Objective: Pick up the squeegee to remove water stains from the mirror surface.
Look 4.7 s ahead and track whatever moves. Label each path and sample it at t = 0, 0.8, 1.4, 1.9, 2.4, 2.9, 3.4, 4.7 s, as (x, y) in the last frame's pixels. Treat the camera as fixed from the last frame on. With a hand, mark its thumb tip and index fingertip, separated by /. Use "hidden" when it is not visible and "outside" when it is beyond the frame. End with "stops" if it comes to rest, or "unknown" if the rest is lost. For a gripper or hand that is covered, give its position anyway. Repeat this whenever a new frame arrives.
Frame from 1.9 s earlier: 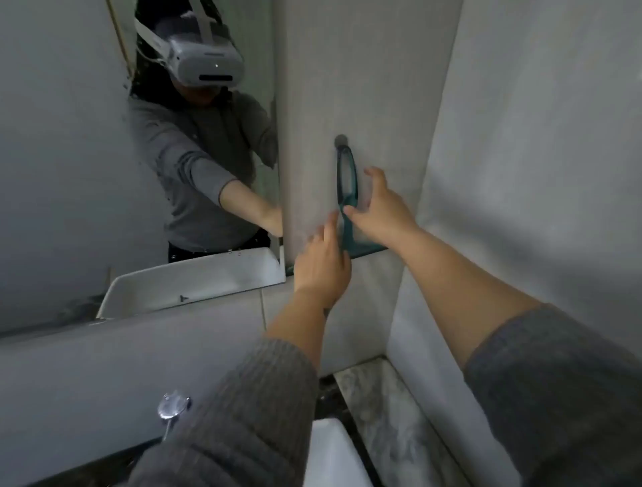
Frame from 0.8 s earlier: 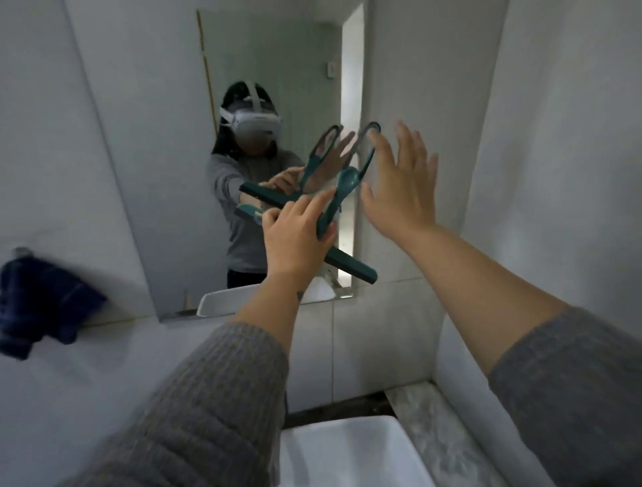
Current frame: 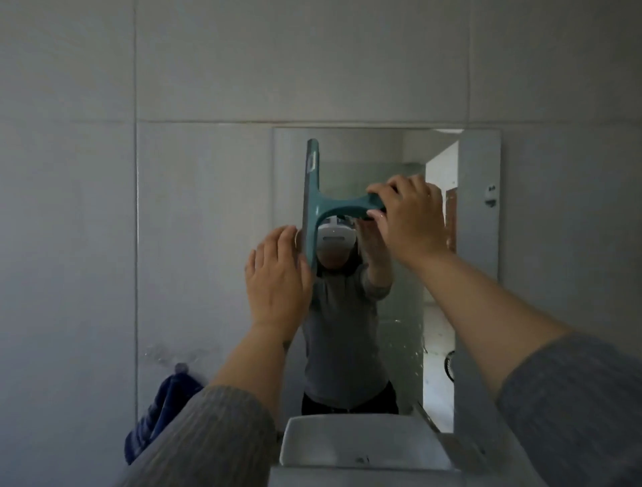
teal squeegee: (333, 207) (306, 129) (395, 135) (455, 158) (445, 199) (350, 229) (343, 244) (443, 289)
left hand: (303, 255)/(291, 228) (339, 231)/(289, 201) (339, 233)/(288, 202) (340, 234)/(289, 204) (337, 241)/(291, 203) (295, 236)/(269, 199) (309, 273)/(292, 230) (313, 294)/(309, 241)
right hand: (371, 211)/(374, 190) (338, 130)/(324, 115) (428, 155)/(418, 132) (467, 186)/(468, 160) (437, 227)/(448, 207) (338, 255)/(349, 233) (364, 266)/(356, 241) (444, 310)/(449, 293)

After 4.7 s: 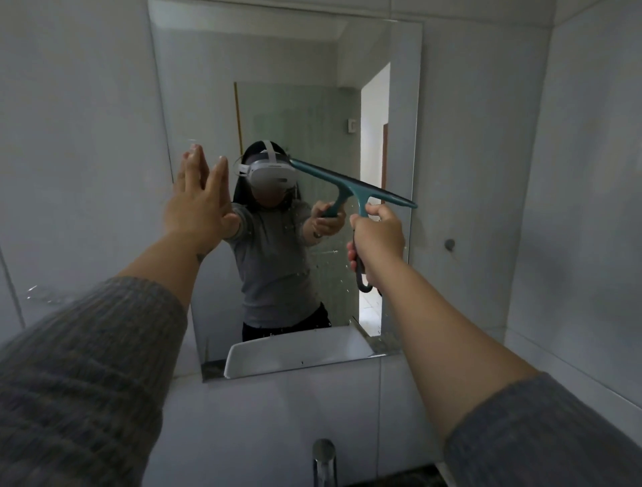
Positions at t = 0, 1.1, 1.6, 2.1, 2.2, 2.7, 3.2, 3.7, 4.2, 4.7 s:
teal squeegee: (360, 198) (257, 251) (329, 242) (367, 259) (374, 267) (346, 315) (277, 343) (279, 359) (307, 351) (362, 347)
left hand: (229, 215)/(217, 153) (222, 229)/(206, 191) (248, 250)/(237, 202) (244, 252)/(234, 203) (247, 252)/(234, 203) (234, 273)/(218, 235) (228, 285)/(211, 252) (254, 311)/(214, 256) (254, 310)/(218, 260) (282, 328)/(259, 278)
right hand: (360, 218)/(366, 203) (287, 266)/(276, 249) (353, 261)/(341, 243) (373, 277)/(370, 261) (376, 284)/(374, 271) (335, 316)/(338, 305) (274, 347)/(280, 324) (304, 357)/(289, 335) (331, 347)/(322, 331) (379, 351)/(373, 331)

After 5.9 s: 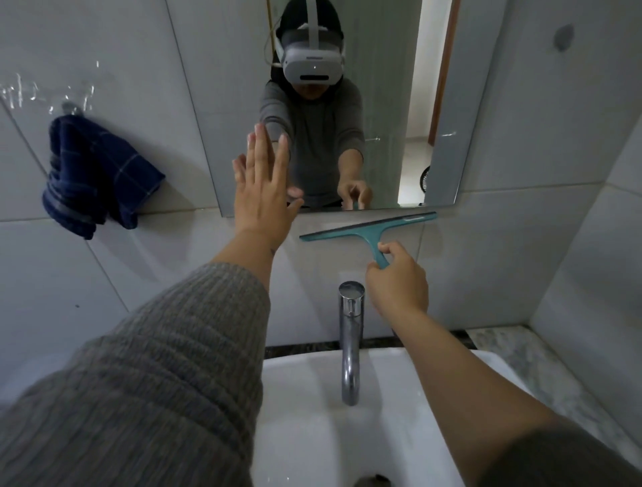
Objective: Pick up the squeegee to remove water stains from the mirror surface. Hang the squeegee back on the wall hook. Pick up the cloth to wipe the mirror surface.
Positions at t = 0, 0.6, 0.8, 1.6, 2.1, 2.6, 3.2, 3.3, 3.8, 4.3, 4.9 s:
teal squeegee: (371, 237) (443, 253) (466, 215) (556, 133) (545, 132) (545, 120) stops
dark blue checked cloth: (97, 174) (97, 174) (97, 174) (97, 174) (97, 174) (97, 174) (98, 167) (98, 173) (90, 172) outside outside
left hand: (302, 194)/(282, 134) (412, 269)/(449, 233) (430, 243)/(480, 201) (558, 193)/(552, 137) (522, 189)/(533, 135) (297, 136)/(310, 136) (62, 161)/(40, 135) (71, 159)/(34, 125) (56, 158)/(55, 107) outside outside
right hand: (374, 259)/(375, 244) (496, 262)/(481, 239) (515, 191)/(531, 174) (560, 76)/(575, 38) (535, 88)/(570, 37) (346, 84)/(336, 81) (95, 136)/(78, 109) (86, 135)/(71, 105) (63, 124)/(56, 102) outside outside

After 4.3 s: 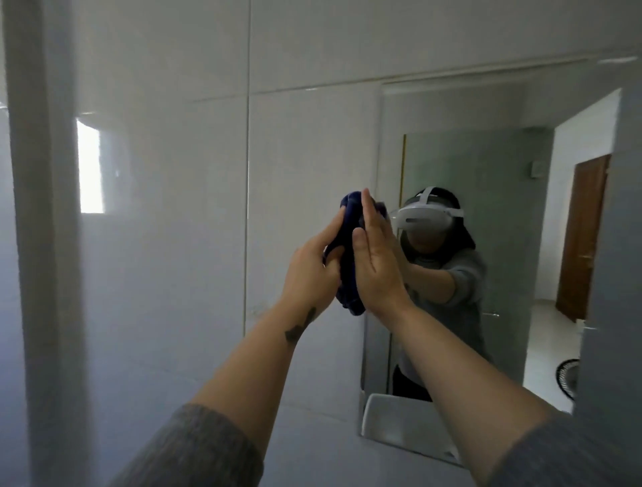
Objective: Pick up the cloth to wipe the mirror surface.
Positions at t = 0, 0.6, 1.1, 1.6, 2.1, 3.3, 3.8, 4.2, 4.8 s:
dark blue checked cloth: (349, 251) (421, 111) (408, 122) (456, 116) (603, 123) (460, 207) (394, 224) (419, 246) (585, 276)
left hand: (335, 249)/(348, 204) (410, 224)/(378, 178) (415, 249)/(373, 191) (408, 250)/(371, 187) (417, 254)/(377, 189) (410, 290)/(376, 235) (400, 317)/(377, 269) (398, 319)/(372, 273) (387, 323)/(372, 275)
right hand: (355, 226)/(364, 189) (421, 100)/(437, 51) (370, 125)/(378, 77) (424, 108)/(430, 66) (587, 100)/(620, 48) (428, 200)/(443, 160) (376, 224)/(366, 187) (392, 246)/(390, 210) (565, 262)/(590, 223)

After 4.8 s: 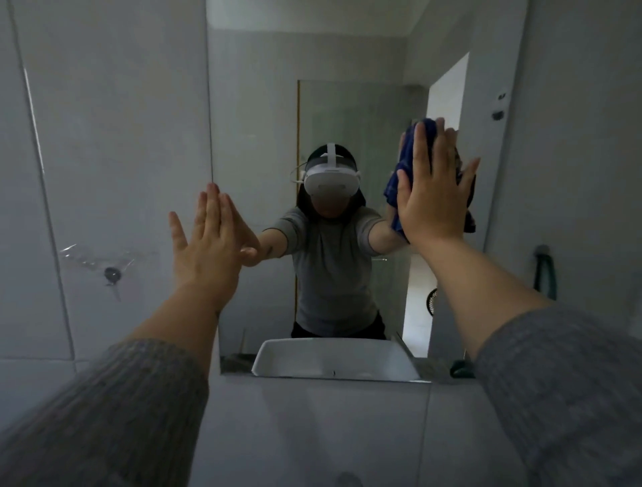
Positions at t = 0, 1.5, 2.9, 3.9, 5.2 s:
dark blue checked cloth: (419, 181) (332, 263) (338, 319) (399, 373) (107, 373)
left hand: (243, 252)/(214, 191) (259, 298)/(218, 247) (290, 355)/(266, 303) (299, 359)/(274, 306) (83, 357)/(72, 310)
right hand: (403, 167)/(423, 126) (301, 250)/(316, 213) (309, 318)/(312, 277) (385, 368)/(401, 336) (130, 339)/(113, 316)

